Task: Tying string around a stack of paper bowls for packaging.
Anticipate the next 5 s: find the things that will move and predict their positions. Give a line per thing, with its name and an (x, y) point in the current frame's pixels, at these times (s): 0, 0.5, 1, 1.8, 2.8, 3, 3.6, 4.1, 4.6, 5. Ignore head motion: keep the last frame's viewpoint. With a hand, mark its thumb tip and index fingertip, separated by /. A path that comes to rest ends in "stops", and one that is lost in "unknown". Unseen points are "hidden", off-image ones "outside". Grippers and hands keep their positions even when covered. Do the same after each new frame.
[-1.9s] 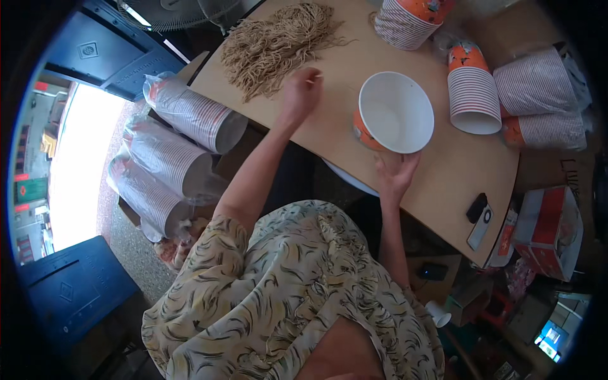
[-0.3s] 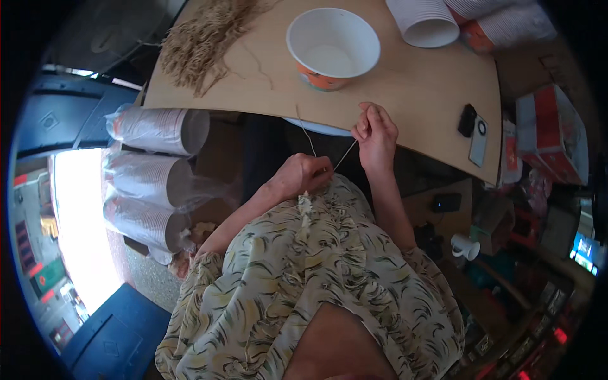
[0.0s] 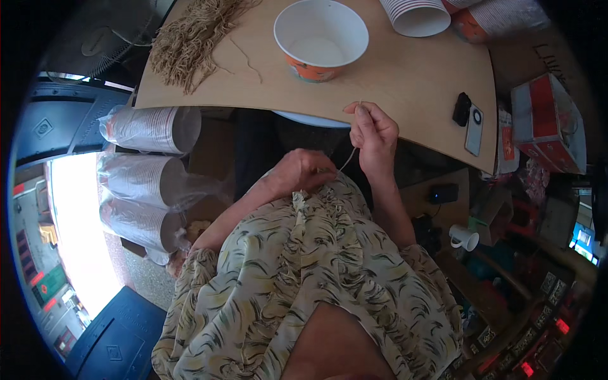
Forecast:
piece of tan string: (346, 161) (346, 127) (340, 121) (335, 61) (338, 122) (348, 125) (362, 66) (361, 65) (369, 84) (378, 79)
left hand: (330, 174)/(332, 168) (342, 124)/(328, 127) (322, 111)/(318, 105) (313, 56)/(311, 50) (326, 85)/(334, 74) (331, 85)/(338, 77) (320, 78)/(316, 73) (349, 69)/(351, 55) (365, 71)/(367, 74) (364, 75)/(365, 82)
right hand: (360, 109)/(348, 111) (338, 130)/(338, 128) (348, 126)/(348, 127) (333, 67)/(341, 66) (344, 84)/(348, 75) (348, 83)/(354, 69) (376, 63)/(377, 59) (368, 62)/(366, 56) (375, 89)/(376, 89) (374, 83)/(374, 65)

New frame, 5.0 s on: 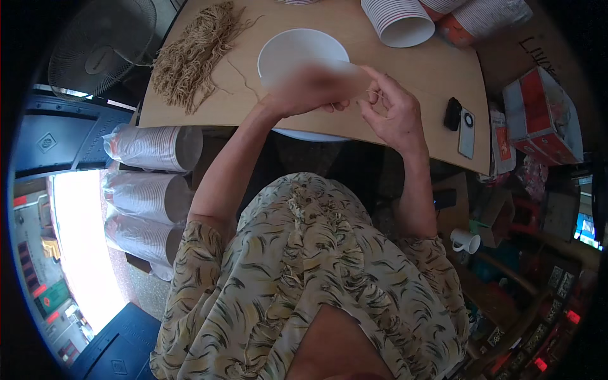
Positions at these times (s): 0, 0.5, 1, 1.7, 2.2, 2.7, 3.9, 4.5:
piece of tan string: (366, 93) (367, 93) (372, 87) (359, 87) (357, 88) (356, 88) (355, 96) (354, 87)
left hand: (353, 90)/(354, 96) (349, 87)/(352, 95) (344, 95)/(349, 95) (341, 93)/(348, 88) (341, 99)/(348, 88) (340, 89)/(347, 96) (339, 88)/(341, 85) (340, 90)/(346, 80)
right hand: (362, 97)/(361, 80) (368, 95)/(369, 87) (366, 88)/(365, 84) (364, 86)/(363, 78) (361, 85)/(360, 79) (364, 87)/(363, 79) (350, 93)/(350, 92) (355, 87)/(351, 86)

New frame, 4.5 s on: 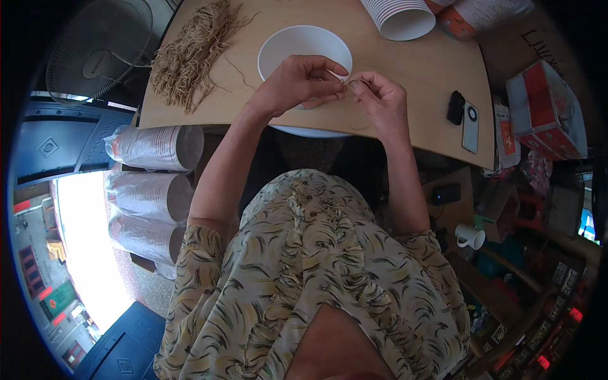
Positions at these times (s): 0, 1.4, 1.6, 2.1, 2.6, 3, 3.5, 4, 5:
left hand: (338, 86)/(344, 75) (340, 87)/(345, 80) (339, 84)/(342, 82) (339, 84)/(340, 82) (339, 84)/(339, 81) (338, 88)/(339, 84) (342, 91)/(341, 85) stops
right hand: (354, 82)/(350, 81) (350, 85)/(349, 83) (350, 87)/(349, 86) (353, 85)/(353, 85) (344, 94)/(348, 88) (349, 90)/(348, 88) (354, 87)/(352, 87) (361, 88)/(355, 90) (349, 92)/(348, 91)

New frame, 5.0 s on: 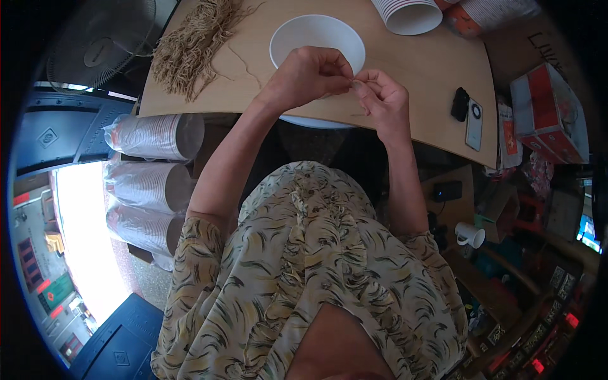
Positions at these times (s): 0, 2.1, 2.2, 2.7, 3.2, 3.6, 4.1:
orange paper bowl with white inside: (317, 47) (317, 47) (317, 47) (317, 47) (312, 47) (321, 52) (300, 37)
piece of tan string: (355, 81) (360, 77) (362, 76) (370, 77) (380, 93) (397, 89) (372, 52)
left hand: (345, 83)/(346, 79) (349, 84)/(352, 76) (349, 83)/(351, 73) (356, 86)/(359, 79) (339, 91)/(342, 86) (290, 78)/(294, 55) (348, 58)/(333, 55)
right hand: (355, 81)/(354, 80) (366, 75)/(363, 75) (370, 75)/(367, 74) (380, 75)/(377, 75) (412, 108)/(411, 106) (441, 104)/(428, 101) (394, 69)/(378, 75)

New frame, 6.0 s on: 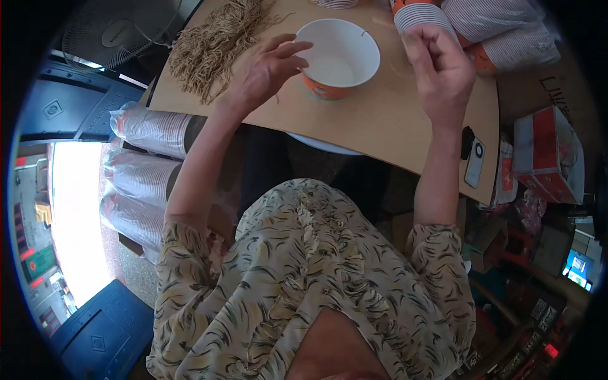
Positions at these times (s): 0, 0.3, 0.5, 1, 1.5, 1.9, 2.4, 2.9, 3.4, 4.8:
orange paper bowl with white inside: (336, 58) (313, 59) (308, 69) (308, 67) (310, 67) (310, 69) (309, 69) (309, 74) (317, 87) (322, 86)
piece of tan string: (391, 36) (349, 51) (351, 57) (351, 57) (344, 43) (342, 43) (345, 46) (349, 55) (348, 67) (356, 69)
left hand: (300, 70)/(306, 60) (301, 71)/(303, 65) (299, 64)/(297, 59) (306, 67)/(304, 63) (308, 70)/(308, 65) (309, 75)/(306, 68) (315, 79)/(308, 72) (314, 96)/(309, 89) (313, 133)/(310, 126) (312, 133)/(311, 127)
right hand: (408, 46)/(404, 43) (360, 63)/(361, 56) (334, 82)/(342, 80) (326, 82)/(332, 81) (326, 83)/(332, 82) (326, 88)/(333, 89) (326, 89)/(332, 89) (328, 99)/(334, 89) (330, 111)/(327, 106) (331, 126)/(332, 125)

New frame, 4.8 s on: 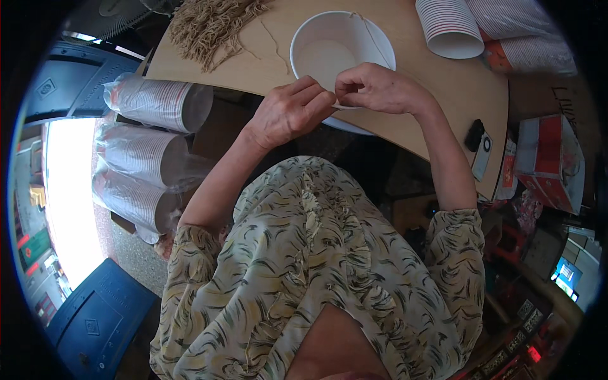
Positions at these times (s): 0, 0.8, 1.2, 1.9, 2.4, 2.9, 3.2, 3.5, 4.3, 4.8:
orange paper bowl with white inside: (342, 59) (334, 45) (340, 46) (350, 47) (335, 40) (359, 69) (362, 73) (366, 73) (370, 72) (362, 71)
piece of tan string: (378, 46) (358, 45) (381, 36) (396, 49) (344, 58) (350, 56) (366, 72) (360, 53) (372, 59) (368, 57)
left hand: (326, 108)/(326, 102) (340, 92)/(334, 82) (343, 83)/(341, 77) (343, 80)/(341, 75) (333, 40)/(337, 43) (350, 59)/(353, 68) (352, 50)/(355, 62) (360, 57)/(358, 64) (352, 52)/(351, 60) (358, 61)/(357, 69)
right hand: (346, 103)/(347, 101) (354, 65)/(354, 66) (341, 95)/(359, 89) (404, 55)/(407, 51) (353, 53)/(350, 50) (354, 32)/(348, 20) (387, 65)/(387, 61) (366, 58)/(365, 51) (381, 73)/(370, 71) (390, 60)/(378, 38)

